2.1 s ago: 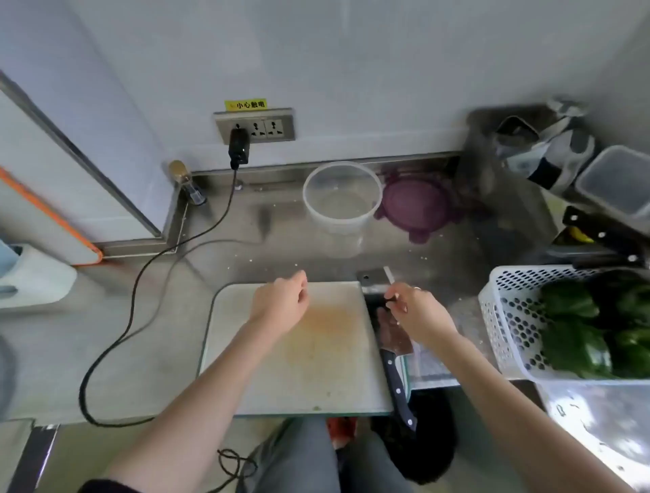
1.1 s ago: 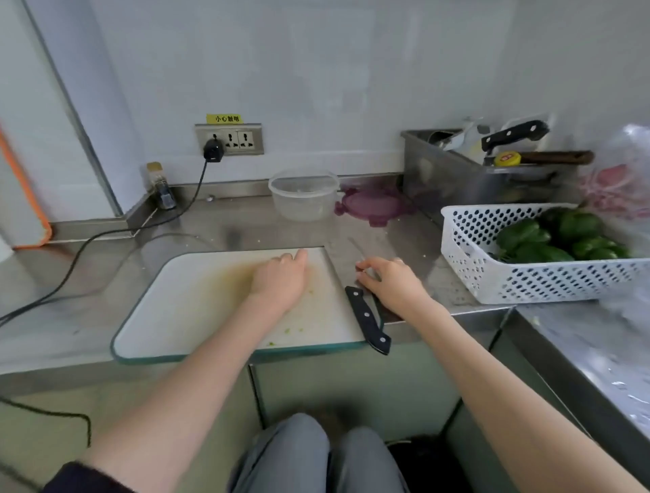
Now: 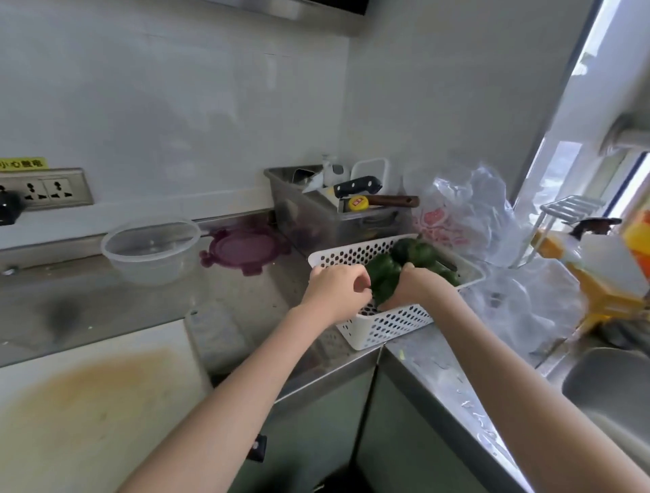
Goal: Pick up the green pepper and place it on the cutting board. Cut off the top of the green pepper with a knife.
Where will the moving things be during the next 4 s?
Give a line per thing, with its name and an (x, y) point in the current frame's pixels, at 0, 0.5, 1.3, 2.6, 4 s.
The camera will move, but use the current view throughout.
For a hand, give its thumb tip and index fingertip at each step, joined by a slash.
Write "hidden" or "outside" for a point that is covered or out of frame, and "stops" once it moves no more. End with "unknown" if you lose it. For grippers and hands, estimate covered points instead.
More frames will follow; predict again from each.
green bell pepper: (390, 289) (355, 245) (16, 424) (67, 375) (41, 384)
cleaver with black handle: (223, 364) (223, 364) (223, 364) (223, 364) (160, 393)
left hand: (369, 282)/(369, 283) (375, 265)/(341, 232) (39, 490)/(34, 366) (117, 392)/(49, 357) (67, 411)/(19, 351)
right hand: (377, 307)/(406, 266) (351, 256)/(362, 237) (21, 435)/(60, 378) (185, 367)/(223, 324) (152, 363)/(151, 376)

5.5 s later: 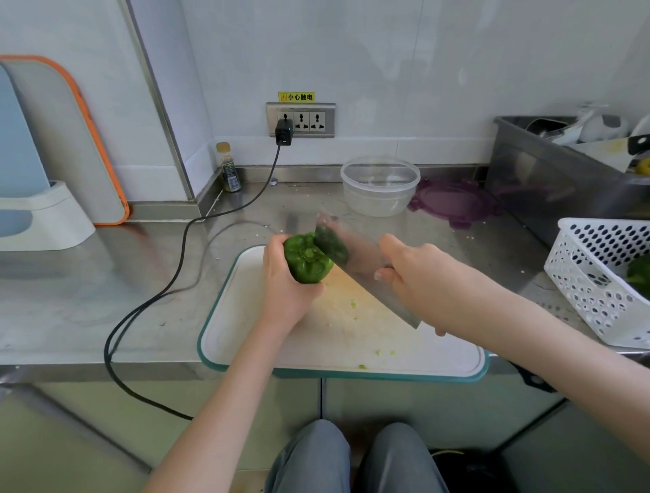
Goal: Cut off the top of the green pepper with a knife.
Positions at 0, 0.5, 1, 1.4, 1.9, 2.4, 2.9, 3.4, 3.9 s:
cleaver with black handle: (396, 290) (415, 254) (348, 211) (341, 210) (335, 210) (331, 209) (328, 207) (392, 278) (386, 287)
left hand: (323, 279)/(298, 244) (326, 279)/(299, 239) (333, 288)/(302, 242) (336, 287)/(304, 240) (334, 285)/(304, 239) (333, 283)/(302, 244) (331, 282)/(299, 247) (309, 282)/(286, 234) (308, 281)/(286, 234)
right hand: (383, 272)/(396, 267) (395, 225)/(415, 235) (350, 200)/(362, 215) (342, 199)/(354, 212) (335, 201)/(347, 210) (332, 198)/(345, 208) (329, 197)/(341, 208) (386, 262)/(403, 270) (376, 270)/(398, 277)

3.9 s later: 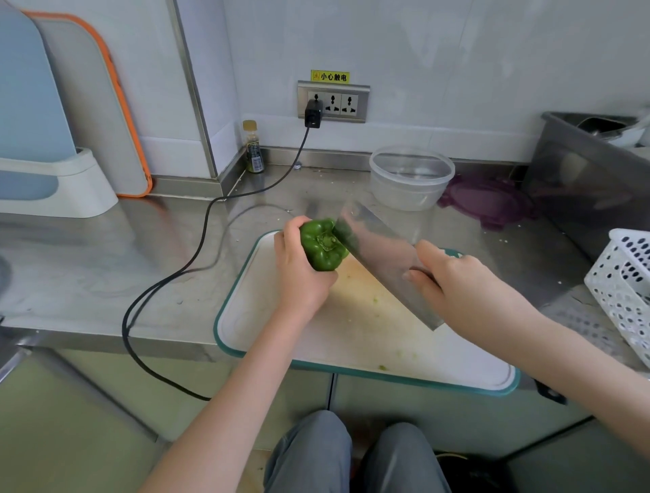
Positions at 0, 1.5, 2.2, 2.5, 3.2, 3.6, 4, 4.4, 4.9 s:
green bell pepper: (322, 244) (325, 244) (316, 237) (312, 238) (314, 238) (321, 242) (317, 238) (324, 253) (321, 262)
cleaver with black handle: (416, 287) (418, 279) (402, 269) (386, 262) (417, 272) (425, 263) (428, 259) (454, 274) (448, 294)
left hand: (329, 272)/(311, 221) (332, 260)/(313, 224) (331, 261)/(304, 229) (330, 261)/(302, 227) (332, 258)/(304, 231) (337, 256)/(310, 231) (334, 254)/(304, 230) (349, 277)/(304, 231) (338, 284)/(312, 242)
right hand: (407, 268)/(431, 277) (400, 254)/(420, 255) (389, 250)/(405, 250) (378, 251)/(395, 255) (388, 243)/(411, 248) (390, 235)/(416, 241) (398, 230)/(424, 237) (421, 244)/(446, 252) (417, 263)/(450, 276)

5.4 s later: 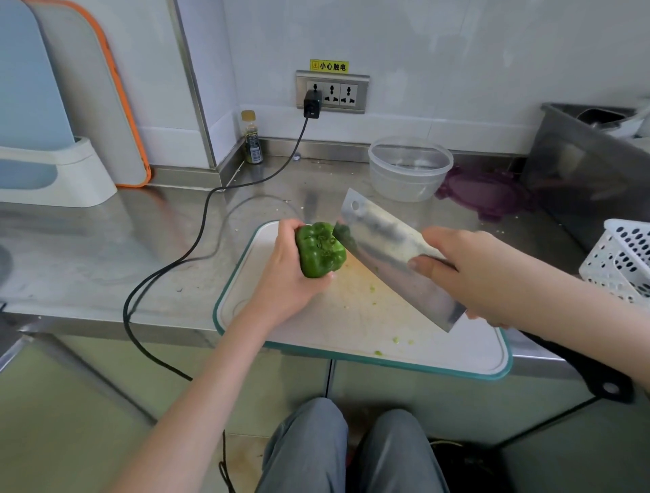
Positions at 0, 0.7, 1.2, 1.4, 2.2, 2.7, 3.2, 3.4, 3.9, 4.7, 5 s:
green bell pepper: (320, 249) (318, 246) (315, 244) (316, 245) (311, 246) (308, 255) (306, 255) (302, 253) (303, 251) (299, 249) (297, 249)
cleaver with black handle: (432, 282) (402, 284) (387, 288) (393, 289) (426, 271) (425, 309) (411, 305) (398, 304) (409, 303) (386, 293) (386, 293)
left hand: (335, 271)/(310, 231) (334, 270)/(309, 236) (335, 265)/(305, 236) (335, 266)/(305, 237) (339, 285)/(312, 215) (328, 291)/(303, 230) (329, 287)/(305, 230) (330, 282)/(304, 233) (330, 283)/(299, 232) (326, 281)/(294, 240) (319, 284)/(291, 240)
right hand: (411, 253)/(440, 269) (380, 252)/(404, 263) (374, 263)/(391, 274) (378, 260)/(397, 271) (409, 248)/(444, 264) (407, 276)/(437, 297) (392, 274)/(419, 295) (375, 273)/(405, 290) (391, 272)/(412, 288) (367, 261)/(391, 278) (367, 256)/(390, 276)

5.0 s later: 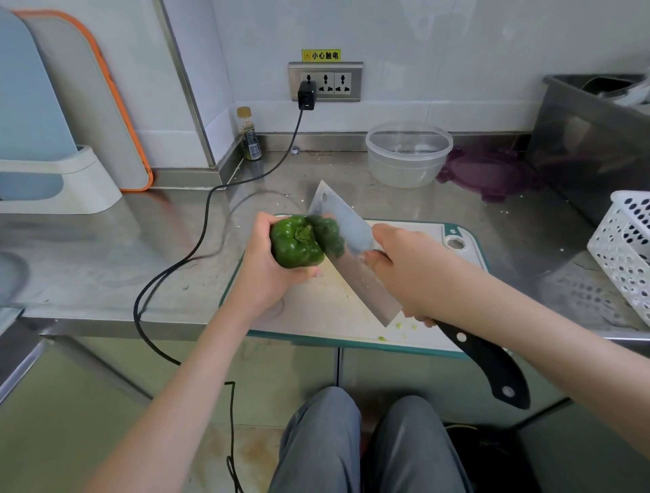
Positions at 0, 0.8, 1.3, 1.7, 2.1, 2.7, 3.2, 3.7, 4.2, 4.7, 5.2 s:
green bell pepper: (296, 241) (297, 238) (296, 265) (314, 247) (310, 245) (312, 238) (317, 243) (313, 237) stops
cleaver with black handle: (384, 278) (367, 253) (426, 290) (446, 295) (416, 295) (404, 275) (382, 270) (383, 284) (373, 273) (377, 287) (429, 269)
left hand: (320, 275)/(290, 232) (320, 261)/(282, 220) (316, 305)/(300, 236) (331, 277)/(304, 220) (327, 272)/(298, 220) (328, 263)/(296, 221) (329, 267)/(300, 224) (329, 258)/(296, 218) (326, 258)/(296, 220) (327, 257)/(295, 217) (336, 260)/(295, 219)
right hand: (364, 244)/(387, 262) (355, 233)/(375, 241) (401, 255)/(411, 263) (414, 261)/(428, 269) (398, 264)/(419, 283) (392, 243)/(412, 262) (372, 244)/(388, 255) (378, 260)/(387, 267) (369, 249)/(376, 254) (369, 260)/(377, 270) (426, 240)/(423, 260)

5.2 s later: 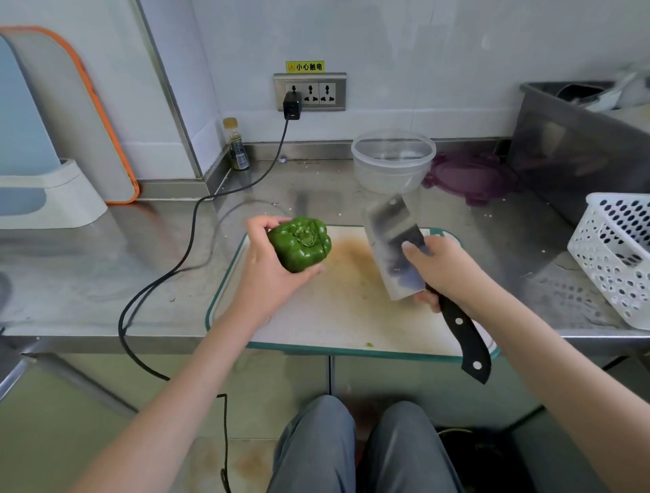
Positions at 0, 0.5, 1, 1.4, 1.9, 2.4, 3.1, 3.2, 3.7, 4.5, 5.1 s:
green bell pepper: (300, 244) (341, 225) (349, 239) (350, 239) (343, 243) (347, 240) (344, 243) (344, 242) (341, 244) (338, 242) (333, 249)
cleaver with black handle: (414, 274) (395, 265) (388, 270) stops
left hand: (323, 268)/(281, 228) (358, 255)/(339, 200) (372, 266)/(354, 222) (375, 265)/(354, 226) (347, 253)/(350, 226) (349, 225)/(340, 225) (342, 223)/(356, 208) (340, 224)/(355, 209) (336, 224)/(343, 218) (341, 211)/(347, 203) (331, 232)/(345, 213)
right hand: (410, 246)/(409, 265) (388, 238)/(410, 234) (360, 224)/(365, 232) (357, 227)/(365, 224) (353, 227)/(347, 217) (356, 230)/(368, 218) (356, 239)/(365, 246) (356, 239)/(366, 247) (342, 231)/(341, 219) (337, 223)/(336, 217) (340, 245)/(339, 233)

